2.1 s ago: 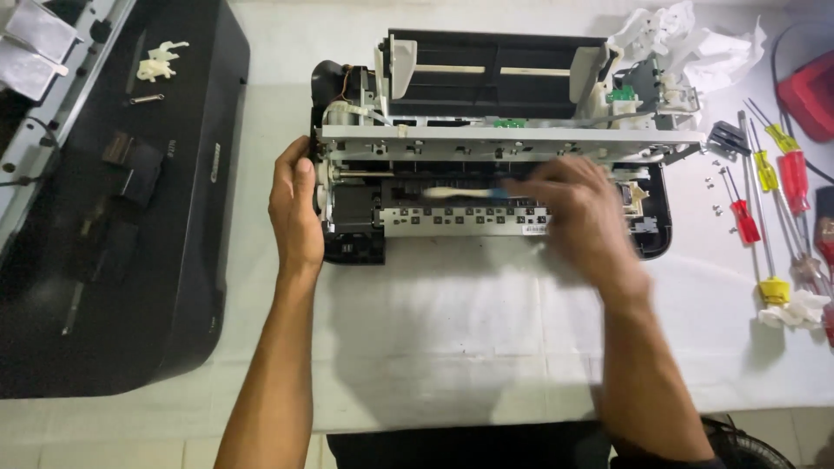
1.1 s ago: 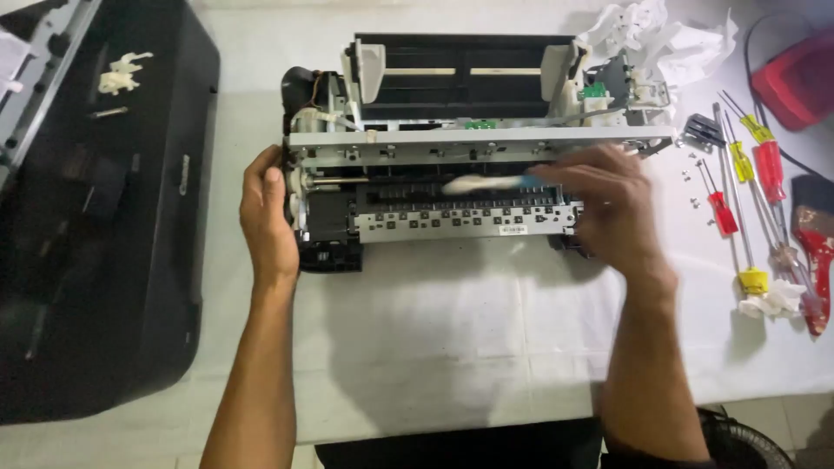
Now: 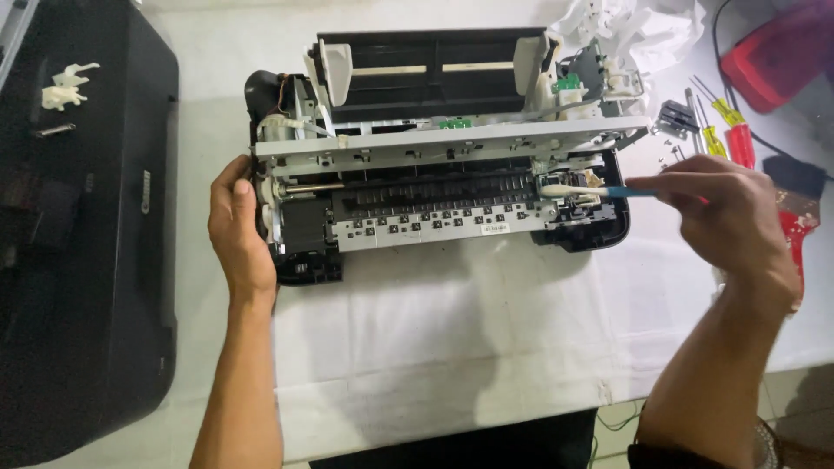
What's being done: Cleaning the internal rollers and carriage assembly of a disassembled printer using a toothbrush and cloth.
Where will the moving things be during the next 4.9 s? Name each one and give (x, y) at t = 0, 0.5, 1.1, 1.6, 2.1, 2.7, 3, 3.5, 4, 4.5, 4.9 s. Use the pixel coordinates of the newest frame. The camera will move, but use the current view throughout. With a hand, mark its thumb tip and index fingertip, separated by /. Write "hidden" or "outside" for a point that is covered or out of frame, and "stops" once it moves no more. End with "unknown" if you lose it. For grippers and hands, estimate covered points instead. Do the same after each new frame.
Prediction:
blue and white toothbrush: (618, 191) (569, 188) (436, 189) (386, 210) (462, 197) (541, 169) (511, 188) (519, 185) (506, 193) stops
left hand: (243, 183)/(247, 158) (242, 181)/(247, 157) (236, 181)/(243, 154) (239, 180)/(242, 156) (339, 220)/(321, 202) (254, 202)/(245, 190) (246, 180)/(253, 193) (257, 185)/(256, 181) (264, 201)/(253, 174) (254, 187)/(253, 184) (252, 187)/(250, 197)
right hand: (659, 185)/(628, 180) (621, 171)/(575, 172) (494, 189)/(447, 173) (446, 217)/(393, 218) (489, 230)/(485, 191) (595, 190)/(566, 167) (558, 193)/(537, 185) (566, 194)/(542, 182) (552, 202)/(528, 189) (542, 203)/(521, 194) (540, 205)/(521, 195)

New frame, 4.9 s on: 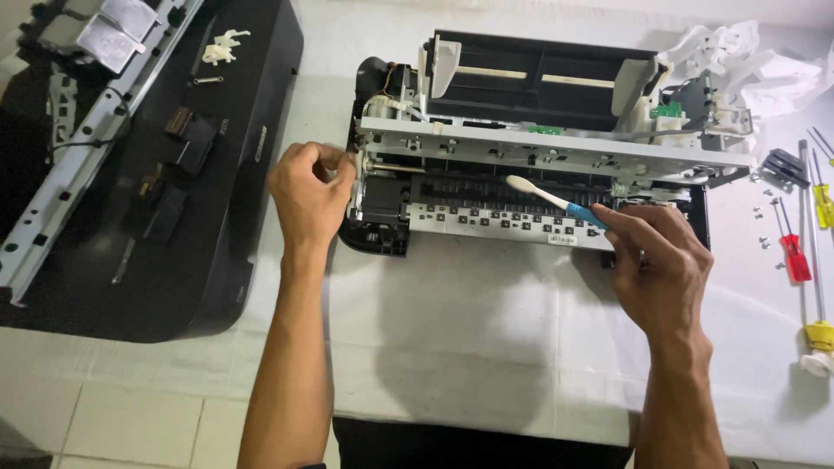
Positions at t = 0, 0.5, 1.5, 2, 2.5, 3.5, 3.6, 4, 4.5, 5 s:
blue and white toothbrush: (576, 210) (575, 210) (581, 210) (583, 209) (587, 208) (579, 207) (566, 205) (591, 200) (557, 187) (506, 177)
left hand: (347, 158)/(343, 167) (349, 157)/(342, 160) (346, 166)/(342, 171) (339, 150)/(337, 152) (326, 154)/(322, 169) (358, 156)/(351, 163) (358, 158)/(352, 161) (347, 162)/(340, 170) stops
right hand: (615, 226)/(599, 211) (615, 224)/(600, 210) (624, 224)/(605, 209) (624, 224)/(607, 208) (627, 223)/(612, 208) (618, 221)/(600, 207) (599, 219)/(580, 209) (637, 211)/(603, 201) (611, 206)/(570, 189) (554, 186)/(515, 185)

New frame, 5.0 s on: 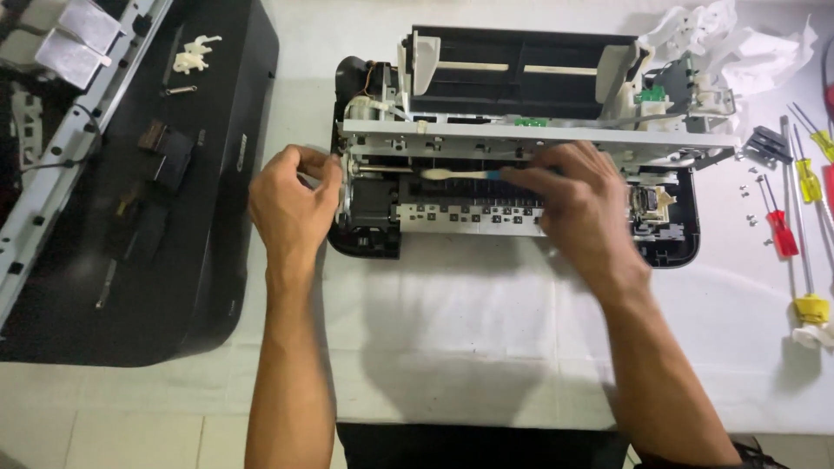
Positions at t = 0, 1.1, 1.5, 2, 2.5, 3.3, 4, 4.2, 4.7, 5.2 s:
blue and white toothbrush: (494, 175) (422, 197) (423, 195) (456, 189) (446, 186) (431, 184) (454, 185) (418, 187) (450, 186) (454, 188)
right hand: (542, 181)/(503, 182) (468, 214)/(435, 206) (469, 218)/(434, 209) (496, 207)/(460, 204) (490, 202)/(453, 199) (477, 200)/(443, 195) (501, 200)/(460, 194) (469, 211)/(432, 198) (492, 199)/(456, 196) (499, 206)/(459, 199)

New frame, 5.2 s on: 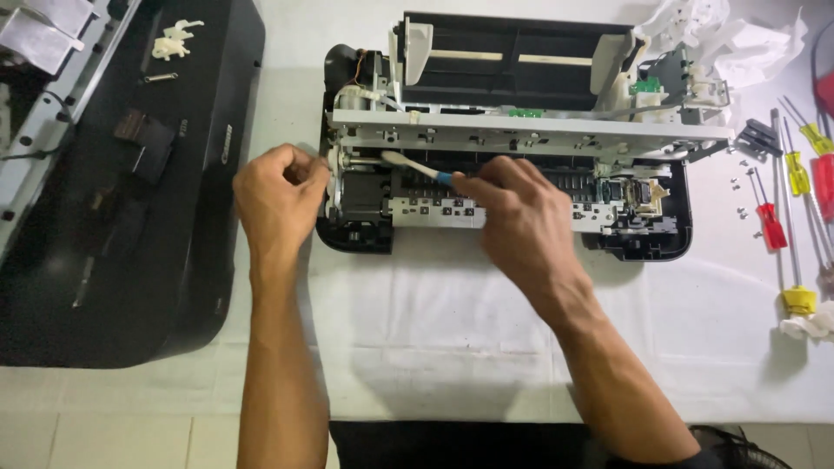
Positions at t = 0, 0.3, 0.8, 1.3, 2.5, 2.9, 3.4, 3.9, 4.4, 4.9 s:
blue and white toothbrush: (446, 179) (412, 178) (448, 175) (498, 168) (484, 168) (493, 170) (482, 171) (491, 168) (526, 169) (552, 171)
right hand: (492, 196)/(451, 190) (463, 200)/(428, 190) (501, 186)/(455, 186) (550, 165)/(517, 168) (543, 183)/(502, 172) (555, 184)/(509, 174) (546, 185)/(498, 175) (555, 178)/(505, 169) (572, 186)/(537, 172) (597, 184)/(565, 174)

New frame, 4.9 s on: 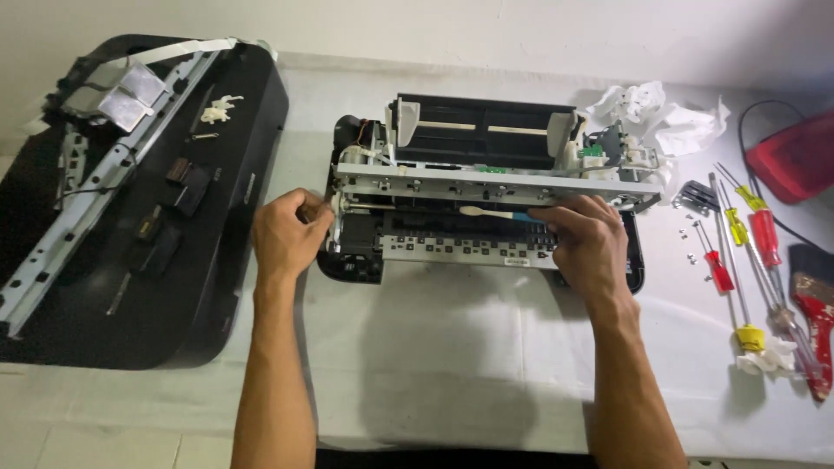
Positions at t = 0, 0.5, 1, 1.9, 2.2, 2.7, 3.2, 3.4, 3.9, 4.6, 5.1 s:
blue and white toothbrush: (520, 216) (538, 215) (542, 217) (561, 218) (536, 220) (556, 222) (560, 223) (512, 270) (469, 299) (464, 325) (464, 325)
right hand: (558, 228)/(530, 218) (577, 226)/(551, 218) (579, 226)/(558, 222) (594, 224)/(576, 220) (572, 223)/(553, 220) (587, 226)/(572, 223) (588, 234)/(573, 228) (548, 277)/(533, 265) (495, 316)/(492, 303) (378, 199)/(380, 214) (378, 203)/(378, 213)

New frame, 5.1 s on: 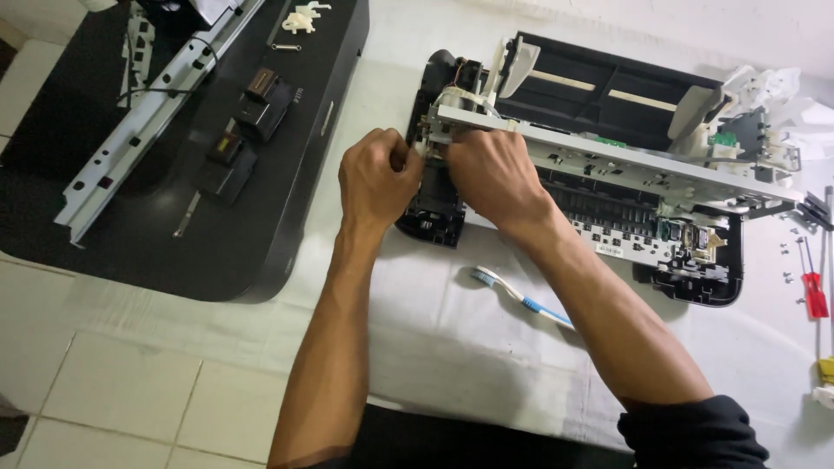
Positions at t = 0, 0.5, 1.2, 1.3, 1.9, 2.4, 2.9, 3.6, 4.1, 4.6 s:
blue and white toothbrush: (529, 302) (529, 302) (529, 302) (529, 302) (529, 305) (603, 243) (685, 261) (699, 248) (692, 220) (694, 221)
right hand: (467, 157)/(464, 169) (453, 162)/(462, 172) (601, 250)/(575, 266) (624, 248)/(586, 257) (549, 323)/(566, 306) (643, 277)/(645, 255) (697, 302)/(708, 279) (750, 268)/(739, 261) (749, 224)/(739, 219) (745, 228)/(740, 215)

